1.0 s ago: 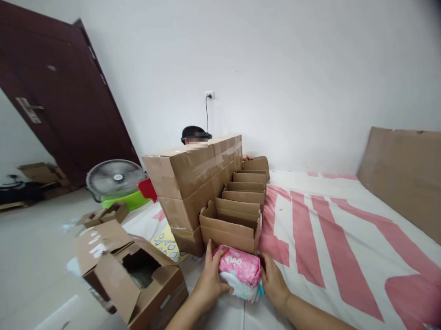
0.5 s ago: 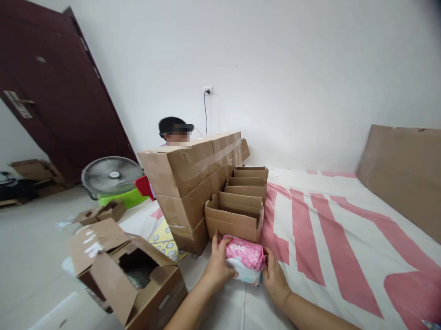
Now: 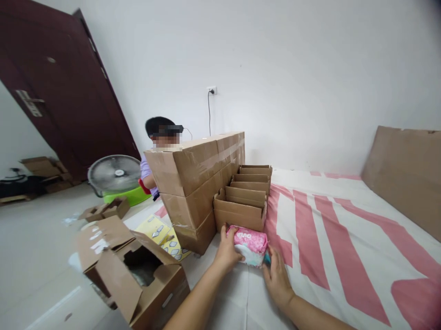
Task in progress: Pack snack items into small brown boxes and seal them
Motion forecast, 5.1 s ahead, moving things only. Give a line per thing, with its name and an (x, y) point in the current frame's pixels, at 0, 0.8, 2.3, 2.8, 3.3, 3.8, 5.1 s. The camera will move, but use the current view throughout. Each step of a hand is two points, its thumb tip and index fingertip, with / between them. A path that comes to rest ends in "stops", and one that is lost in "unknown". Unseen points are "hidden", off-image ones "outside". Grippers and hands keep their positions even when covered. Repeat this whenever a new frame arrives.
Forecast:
pink wet wipes pack: (250, 247) (254, 224) (249, 221) stops
open small brown box: (240, 209) (247, 195) stops
small brown cardboard box: (145, 284) (145, 284) (151, 288) (211, 329) (246, 318) (256, 309) (260, 316)
green and black utility knife: hidden hidden hidden hidden outside outside (331, 271)
left hand: (242, 261)/(238, 230) (248, 236)/(242, 212) (145, 256)/(150, 251) (206, 299)/(202, 267) (217, 286)/(226, 275) (219, 300)/(229, 269) (219, 292)/(233, 270)
right hand: (266, 263)/(267, 246) (263, 267)/(263, 248) (259, 270)/(258, 268) (259, 265)/(257, 261) outside/(240, 313) outside/(257, 316) (343, 284)/(328, 262)

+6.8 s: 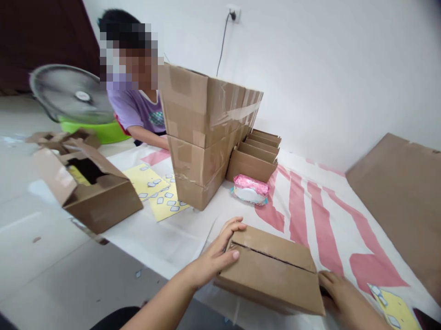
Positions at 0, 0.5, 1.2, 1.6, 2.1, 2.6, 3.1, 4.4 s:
small brown cardboard box: (270, 271) (266, 274) (263, 275) (262, 275) (261, 271) (268, 262) (268, 260) (277, 272)
left hand: (240, 252)/(245, 228) (240, 255)/(247, 227) (240, 253)/(246, 228) (240, 253)/(246, 228) (239, 253)/(245, 227) (239, 249)/(246, 226) (240, 247)/(246, 226) (229, 280)/(245, 281)
right hand: (321, 290)/(310, 274) (260, 248)/(242, 244) (254, 251)/(238, 244) (249, 250)/(235, 243) (270, 241)/(263, 242) (331, 296)/(336, 304) outside (313, 313)/(305, 245)

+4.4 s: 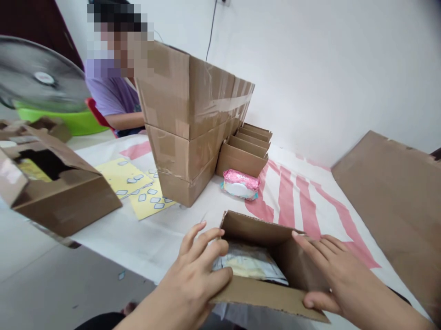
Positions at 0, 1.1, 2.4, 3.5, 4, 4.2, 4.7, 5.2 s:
small brown cardboard box: (265, 266) (261, 257) (303, 254) (303, 254) (261, 218) (252, 210) (236, 196) (234, 190)
white Super Meal snack packet: (249, 263) hidden (257, 149) hidden hidden hidden (234, 225) (229, 223)
left hand: (215, 279)/(232, 278) (205, 271)/(220, 274) (248, 134)/(247, 136) (197, 244)/(210, 195) unknown

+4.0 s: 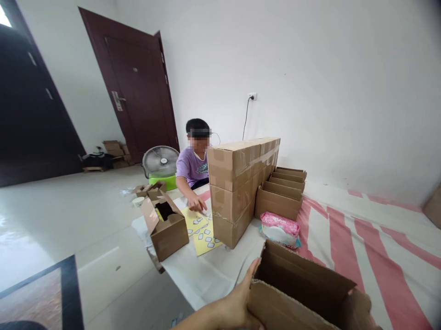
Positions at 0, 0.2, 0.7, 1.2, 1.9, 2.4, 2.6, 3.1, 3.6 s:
small brown cardboard box: (289, 258) (282, 251) (270, 238) (269, 232) (271, 222) (276, 214) stops
white Super Meal snack packet: hidden hidden (274, 273) (268, 271) (269, 259) (276, 247) (278, 243) stops

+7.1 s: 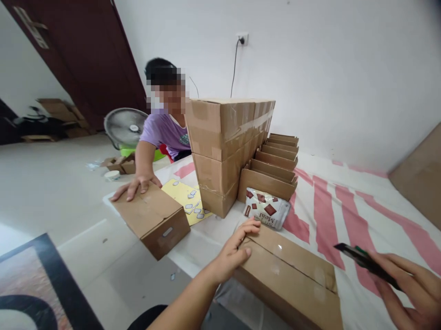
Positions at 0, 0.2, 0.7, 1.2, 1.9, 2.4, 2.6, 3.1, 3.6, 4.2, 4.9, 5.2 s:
small brown cardboard box: (289, 280) (288, 280) (283, 282) (286, 278) (285, 275) (278, 275) (279, 275) (280, 275) (281, 276) (280, 277) (282, 273) (283, 268)
green and black utility knife: hidden (308, 253) (295, 246) (346, 275) hidden hidden hidden hidden hidden hidden (363, 318) (363, 318)

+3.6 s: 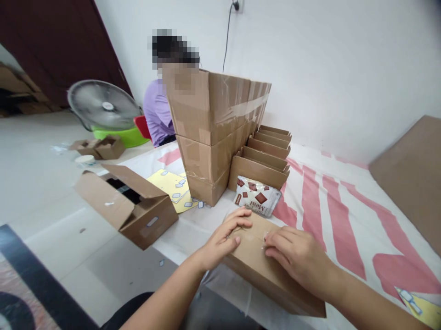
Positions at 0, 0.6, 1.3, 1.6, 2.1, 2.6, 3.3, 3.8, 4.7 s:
small brown cardboard box: (270, 263) (270, 264) (271, 261) (273, 255) (273, 252) (275, 260) (277, 266) (286, 273) (290, 271)
left hand: (243, 240)/(252, 228) (243, 239)/(252, 228) (243, 239)/(251, 227) (242, 238)/(252, 227) (244, 235)/(252, 225) (244, 237)/(252, 226) (248, 275)/(246, 222) (253, 274)/(254, 284) (249, 280)/(256, 284)
right hand: (269, 246)/(269, 251) (275, 248)/(268, 253) (298, 231)/(295, 236) (362, 276)/(357, 273) outside outside/(341, 327) (332, 299)/(320, 269) outside/(304, 288) (322, 296)/(299, 253)

